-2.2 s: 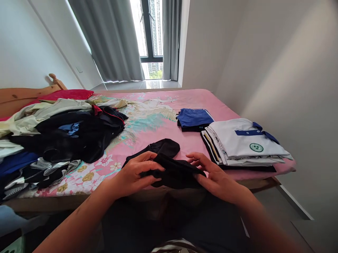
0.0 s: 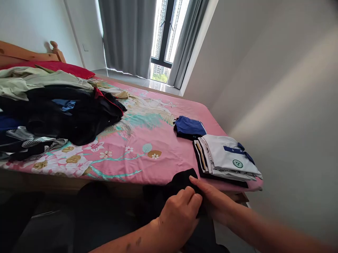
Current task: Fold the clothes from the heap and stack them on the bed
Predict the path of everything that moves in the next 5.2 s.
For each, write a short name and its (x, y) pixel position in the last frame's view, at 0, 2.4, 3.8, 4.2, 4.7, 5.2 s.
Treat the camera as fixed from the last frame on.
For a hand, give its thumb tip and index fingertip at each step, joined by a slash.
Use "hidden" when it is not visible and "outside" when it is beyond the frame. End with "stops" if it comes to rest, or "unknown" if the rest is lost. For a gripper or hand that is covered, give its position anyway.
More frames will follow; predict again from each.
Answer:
black trousers: (177, 191) (185, 147) (148, 139) (149, 140) (151, 141) (153, 143)
left hand: (195, 209)/(200, 204) (134, 137)/(138, 143) (128, 150)/(125, 152) (127, 150)/(125, 153) (125, 147)/(124, 150) (134, 122)/(133, 127)

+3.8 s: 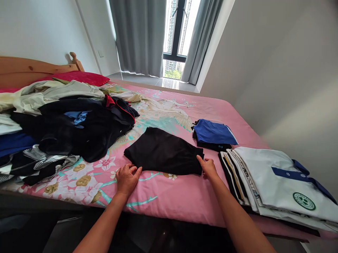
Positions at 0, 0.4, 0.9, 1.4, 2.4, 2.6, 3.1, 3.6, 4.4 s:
black trousers: (164, 153) (165, 154) (168, 158) (170, 157) (171, 157) (170, 156) (168, 156) (172, 154) (157, 153)
left hand: (141, 168)/(138, 169) (141, 168)/(138, 170) (137, 168)/(137, 170) (147, 131)/(147, 136) (149, 142)/(153, 139) (146, 150)/(149, 144) (150, 165)/(145, 152) (168, 154)/(170, 151) (165, 156)/(166, 152)

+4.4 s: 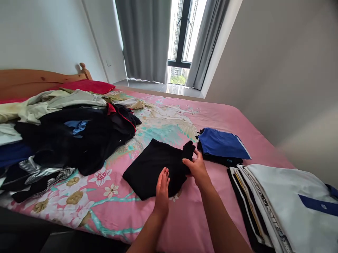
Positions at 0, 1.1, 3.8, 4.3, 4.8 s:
black trousers: (156, 169) (156, 170) (135, 214) (204, 159) (228, 131)
left hand: (164, 174)/(167, 167) (174, 157)/(177, 151) unknown
right hand: (183, 159)/(193, 150) (161, 183)/(164, 184) (160, 189)/(158, 186) (220, 147)/(219, 144) (236, 133)/(239, 134)

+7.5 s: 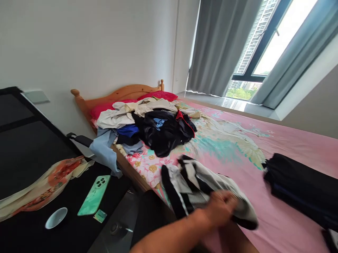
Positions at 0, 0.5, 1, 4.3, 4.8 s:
black and white striped shorts: (203, 190) (262, 230) (243, 237) outside outside
left hand: (236, 200)/(242, 209) (181, 197)/(197, 188) (177, 196)/(189, 191) (193, 200)/(193, 199) (222, 240)/(240, 241)
right hand: (210, 185)/(211, 183) (221, 210)/(221, 201) outside/(214, 242) unknown

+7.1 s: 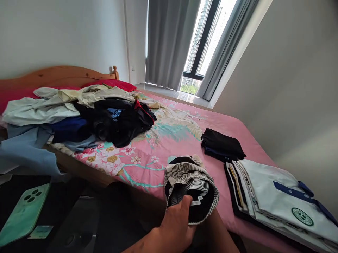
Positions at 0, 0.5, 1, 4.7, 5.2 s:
black and white striped shorts: (190, 186) (195, 196) (194, 198) (152, 213) (133, 158)
left hand: (193, 224)/(195, 206) outside/(206, 232) (174, 201)/(181, 191) unknown

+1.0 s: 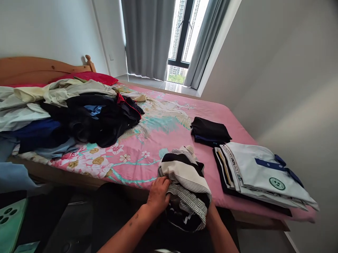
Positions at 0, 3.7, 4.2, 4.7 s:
black and white striped shorts: (185, 186) (141, 211) (112, 159) (167, 165)
right hand: (201, 185)/(195, 184) (194, 164)/(191, 165) (200, 109)/(199, 107) (210, 159)/(210, 160)

